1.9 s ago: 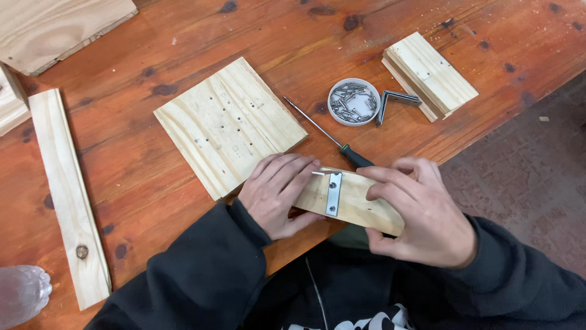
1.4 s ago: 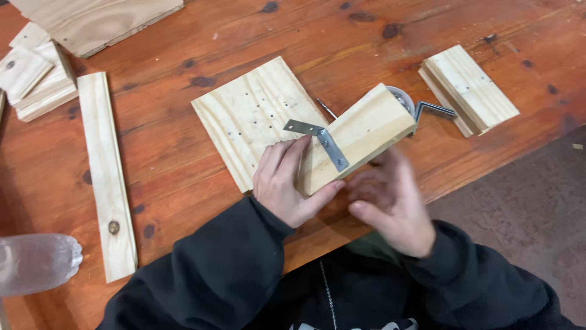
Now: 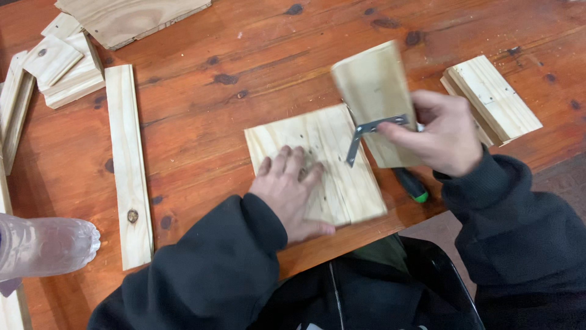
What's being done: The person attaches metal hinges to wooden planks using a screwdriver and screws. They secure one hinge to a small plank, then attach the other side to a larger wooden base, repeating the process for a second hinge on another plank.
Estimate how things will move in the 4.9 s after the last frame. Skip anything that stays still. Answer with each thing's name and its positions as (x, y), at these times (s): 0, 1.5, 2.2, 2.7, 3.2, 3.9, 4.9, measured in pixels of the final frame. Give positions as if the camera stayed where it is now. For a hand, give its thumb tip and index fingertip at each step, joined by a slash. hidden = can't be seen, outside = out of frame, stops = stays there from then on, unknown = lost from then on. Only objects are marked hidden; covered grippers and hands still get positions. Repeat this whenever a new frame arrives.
small wooden plank with metal bracket: (377, 103) (312, 134) (310, 137) (307, 140) (306, 140) (305, 143) (313, 130)
square wooden base with holes: (316, 170) (331, 190) (332, 190) (332, 189) (331, 190) (332, 188) (335, 192)
left hand: (334, 233)/(319, 163) (329, 200)/(319, 173) (327, 196)/(321, 172) (327, 193)/(321, 172) (327, 194)/(321, 173) (326, 192)/(320, 173) (331, 196)/(324, 172)
right hand: (381, 128)/(384, 113) (319, 138)/(310, 124) (316, 141)/(308, 126) (321, 148)/(315, 131) (320, 144)/(317, 132) (321, 146)/(318, 133) (351, 142)/(356, 130)

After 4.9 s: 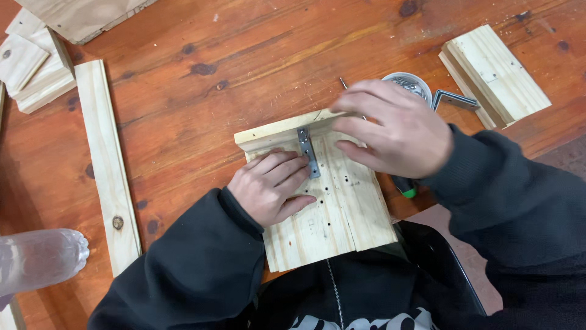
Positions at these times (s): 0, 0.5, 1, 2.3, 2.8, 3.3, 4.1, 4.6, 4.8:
green and black screwdriver: (396, 176) (396, 176) (396, 176) (396, 176) (396, 176) (383, 144) (407, 134) (387, 135) (384, 138)
left hand: (317, 197)/(310, 170) (318, 194)/(311, 169) (323, 186)/(315, 167) (313, 189)/(308, 167) stops
right hand: (335, 139)/(339, 126) (409, 102)/(404, 97) (390, 100)/(384, 95) (313, 164)/(322, 164) (317, 167)/(322, 157) (390, 179)/(394, 145) (452, 133)/(487, 69) (435, 141)/(464, 76) (428, 145)/(454, 79)

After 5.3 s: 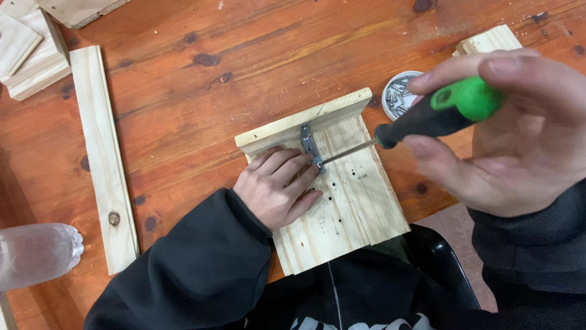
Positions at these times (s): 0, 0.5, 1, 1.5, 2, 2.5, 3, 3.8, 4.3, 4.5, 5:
green and black screwdriver: (392, 134) (348, 114) (339, 112) (339, 119) (345, 122) (335, 129) (344, 121) (341, 135) (344, 136) (336, 137) (334, 136)
right hand: (405, 143)/(490, 68) (356, 109)/(395, 31) (325, 124)/(369, 41) (328, 130)/(375, 62) (363, 117)/(385, 49) (344, 120)/(378, 62) (332, 134)/(384, 76) (356, 132)/(386, 78) (326, 159)/(371, 96) (346, 132)/(376, 84) (323, 148)/(359, 98)

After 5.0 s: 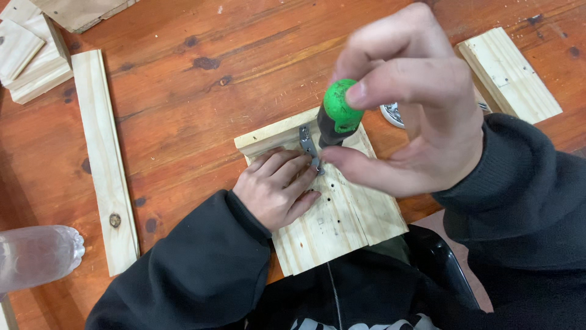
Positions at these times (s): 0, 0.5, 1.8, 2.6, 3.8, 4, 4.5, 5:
green and black screwdriver: (331, 137) (332, 136) (329, 142) (337, 136) (338, 135) (344, 133) (481, 109) (387, 136)
left hand: (321, 191)/(315, 170) (320, 190)/(314, 169) (320, 190)/(314, 169) (327, 203)/(315, 165) (324, 196)/(312, 166) (318, 192)/(306, 164) (330, 199)/(313, 158) (326, 192)/(314, 162)
right hand: (320, 148)/(354, 99) (326, 139)/(353, 93) (337, 139)/(361, 100) (325, 150)/(363, 101) (343, 127)/(350, 89) (347, 122)/(359, 85) (497, 115)/outside (393, 160)/(413, 155)

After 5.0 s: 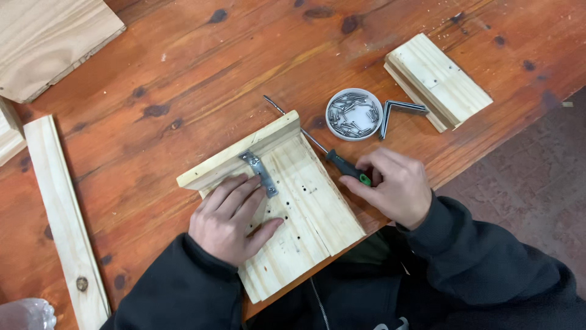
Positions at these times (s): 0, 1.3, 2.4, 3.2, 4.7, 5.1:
green and black screwdriver: (329, 154) (263, 114) (263, 114) (364, 99) (199, 158) (182, 164)
left hand: (282, 218)/(265, 190) (272, 218)/(261, 191) (271, 219)/(259, 192) (281, 223)/(257, 176) (279, 221)/(258, 178) (278, 218)/(257, 181)
right hand: (343, 175)/(359, 167) (278, 161)/(268, 168) (264, 169)/(264, 167) (407, 101)/(430, 70) (229, 135)/(188, 94) (207, 144)/(171, 111)

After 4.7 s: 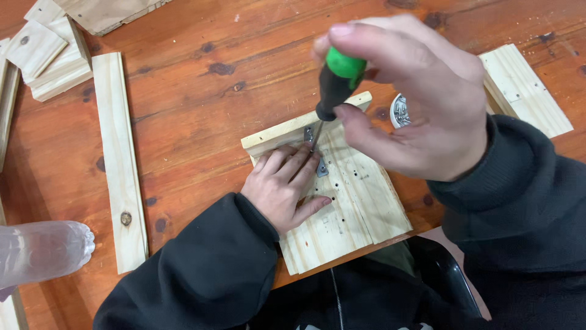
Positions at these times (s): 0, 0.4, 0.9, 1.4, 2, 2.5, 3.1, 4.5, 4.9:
green and black screwdriver: (328, 108) (318, 109) (326, 113) (323, 109) (318, 98) (321, 89) (333, 96) (412, 152) (416, 154)
left hand: (330, 200)/(317, 154) (329, 197)/(316, 157) (326, 193)/(316, 161) (325, 193)/(315, 161) (324, 192)/(316, 163) (325, 191)/(316, 160) (325, 191)/(316, 162) (341, 225)/(325, 184) (339, 218)/(325, 183)
right hand: (341, 96)/(341, 40) (319, 101)/(329, 51) (330, 112)/(341, 58) (313, 115)/(349, 51) (300, 91)/(331, 46) (298, 88)/(329, 32) (316, 91)/(350, 42) (415, 176)/(435, 169) (370, 242)/(380, 230)

